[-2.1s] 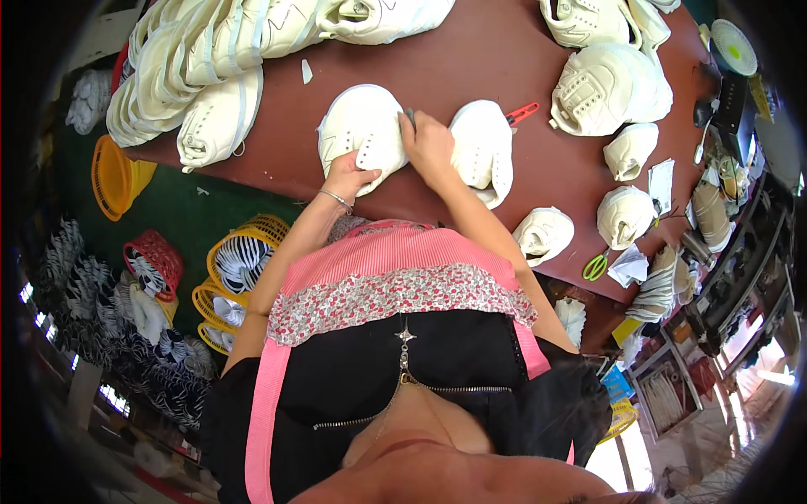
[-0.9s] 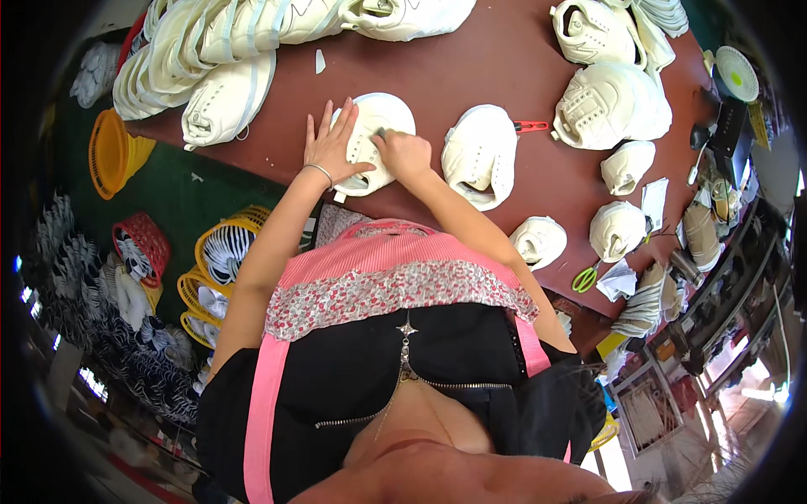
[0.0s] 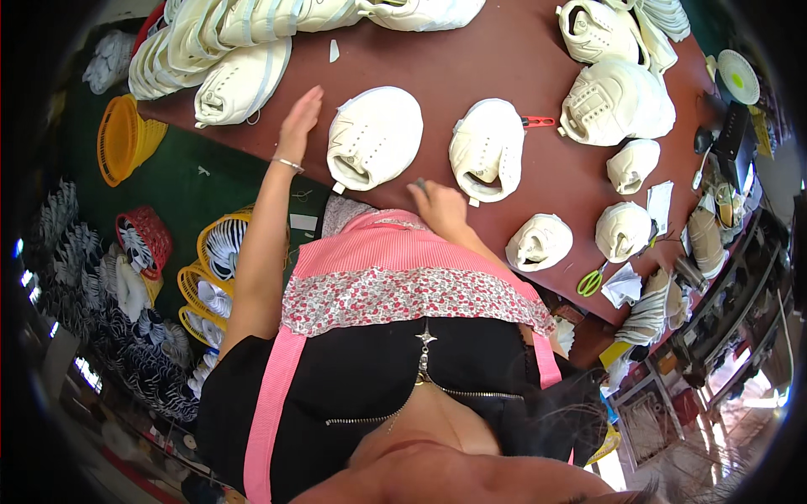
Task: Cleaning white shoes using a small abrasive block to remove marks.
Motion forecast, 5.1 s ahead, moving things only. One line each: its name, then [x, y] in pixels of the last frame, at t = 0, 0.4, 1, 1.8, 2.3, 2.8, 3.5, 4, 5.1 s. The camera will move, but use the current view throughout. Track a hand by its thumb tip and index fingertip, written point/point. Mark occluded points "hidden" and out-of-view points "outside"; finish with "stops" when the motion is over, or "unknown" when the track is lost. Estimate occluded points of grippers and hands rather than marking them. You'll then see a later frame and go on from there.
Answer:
small grey abrasive block: [420, 185] [510, 175] [375, 121] [370, 152] [420, 150] [396, 162] [430, 156] [532, 130] [504, 149]
white shoe upper: [375, 137] [376, 134] [392, 139] [403, 168] [407, 176] [412, 169] [410, 163] [340, 130] [338, 116]
white shoe upper: [487, 150] [487, 150] [487, 150] [487, 150] [487, 150] [487, 150] [487, 150] [487, 150] [466, 144]
left hand: [314, 102]/[315, 88] [341, 155]/[326, 133] [355, 162]/[358, 138] [383, 190]/[383, 164] [397, 210]/[404, 183] [406, 208]/[414, 179] [410, 210]/[414, 190] [294, 120]/[310, 118] [445, 169]/[447, 148]
right hand: [411, 188]/[425, 196] [506, 166]/[504, 168] [366, 127]/[381, 128] [361, 162]/[368, 156] [412, 161]/[428, 155] [393, 180]/[400, 166] [424, 170]/[436, 164] [525, 116]/[518, 126] [519, 137]/[503, 130]

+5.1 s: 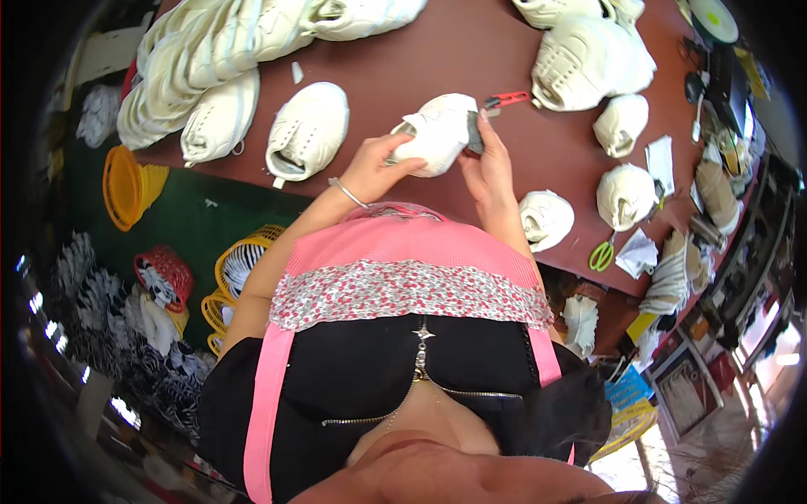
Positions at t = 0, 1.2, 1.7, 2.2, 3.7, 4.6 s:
small grey abrasive block: [474, 131] [506, 146] [597, 84] [564, 94] [518, 137] [528, 164]
white shoe upper: [435, 134] outside [349, 4] stops
nested stack of white shoe uppers: [588, 63] [588, 63] [581, 54] [553, 77] [496, 101] [496, 100]
white shoe upper: hidden hidden hidden hidden [450, 111] [465, 65]
left hand: [417, 162]/[416, 142] [322, 23]/[318, 8] [528, 120]/[530, 82] [507, 130]/[502, 111] [443, 143]/[443, 109] [430, 142]/[436, 133]
right hand: [485, 116]/[469, 112] [512, 136]/[501, 139] [596, 78]/[596, 76] [573, 85]/[562, 75] [527, 129]/[514, 126] [538, 156]/[524, 147]

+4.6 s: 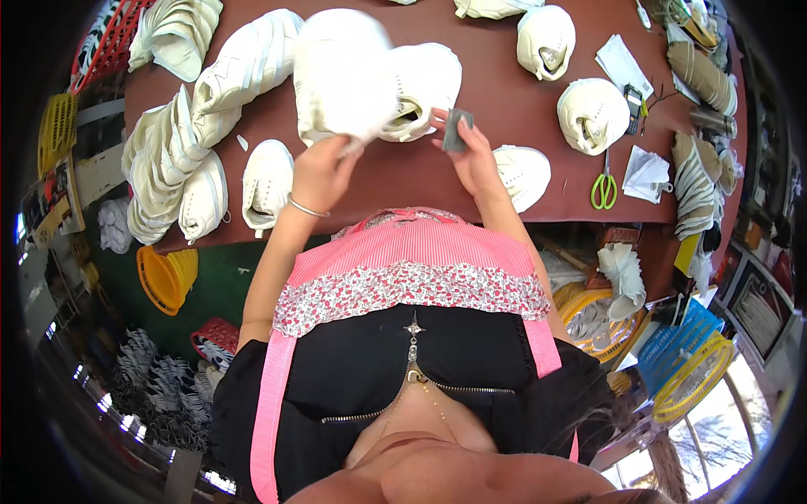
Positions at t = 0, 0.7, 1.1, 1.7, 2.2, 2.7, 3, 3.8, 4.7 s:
small grey abrasive block: [458, 130] [456, 136] [403, 195] [350, 181] [319, 219] [326, 202] [319, 216] [320, 159] [387, 194]
white shoe upper: [344, 76] [389, 127] [356, 180] [335, 203] [329, 198] [334, 212] [336, 211] [335, 210] [276, 194]
left hand: [348, 153]/[350, 143] [386, 189]/[392, 179] [347, 247]/[350, 238] [338, 230]/[331, 199] [345, 242]/[346, 212] [299, 204]/[336, 192] [312, 203]/[342, 194] [308, 202]/[336, 190] [240, 216]/[256, 207]
right hand: [461, 118]/[448, 117] [462, 125]/[446, 117] [402, 189]/[391, 190] [347, 194]/[350, 186] [318, 227]/[333, 217] [323, 210]/[338, 200] [321, 224]/[333, 210] [313, 168]/[334, 164] [372, 201]/[388, 202]

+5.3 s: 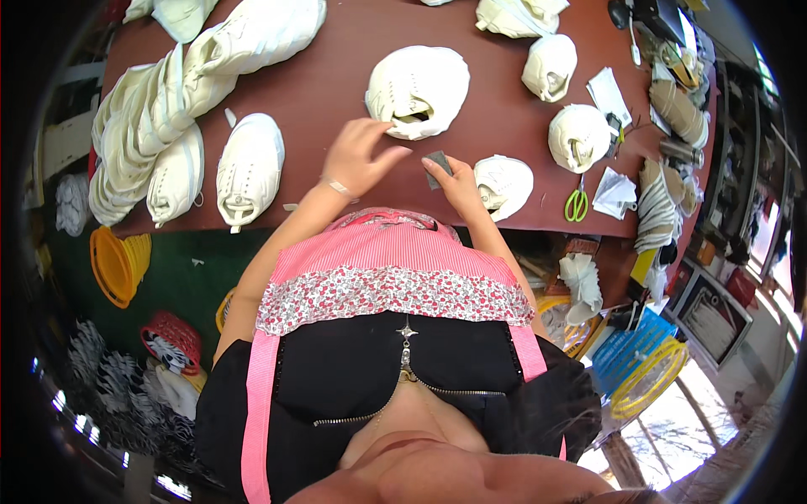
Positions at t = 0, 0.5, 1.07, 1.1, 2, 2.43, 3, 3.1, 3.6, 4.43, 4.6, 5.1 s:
small grey abrasive block: [438, 169] [480, 133] [470, 135] [469, 135] [454, 139] [451, 133] [465, 140] [489, 160] [515, 164] [412, 97] [387, 110] [438, 83]
nested stack of white shoe uppers: [417, 91] [417, 91] [417, 91] [417, 91] [417, 91] [424, 101] [423, 94] [423, 93] [496, 133] [503, 125] stops
white shoe upper: hidden [424, 107] [420, 109] [422, 109] [348, 92] [287, 103] [295, 107] stops
white shoe upper: hidden hidden hidden hidden hidden hidden [436, 107] [458, 125] [415, 97] [416, 116] [412, 117] [383, 114]
left hand: [399, 144]/[392, 126] [409, 168]/[413, 157] [412, 166]/[409, 154] [412, 165]/[410, 153] [343, 107]/[340, 93] [315, 150]/[303, 143] [421, 172]/[433, 166] [440, 196]/[453, 190] [391, 139]/[396, 128] [396, 158]/[391, 140] [397, 160]/[391, 145] [386, 166]/[372, 146]
right hand: [426, 162]/[427, 170] [477, 124]/[471, 129] [411, 97]/[417, 100] [391, 105]/[395, 107] [456, 124]/[446, 129] [453, 120]/[442, 124] [476, 124]/[461, 118] [499, 146]/[483, 137] [524, 156]/[518, 147] [401, 99]/[407, 100] [382, 118]/[392, 112] [428, 79]/[438, 83]

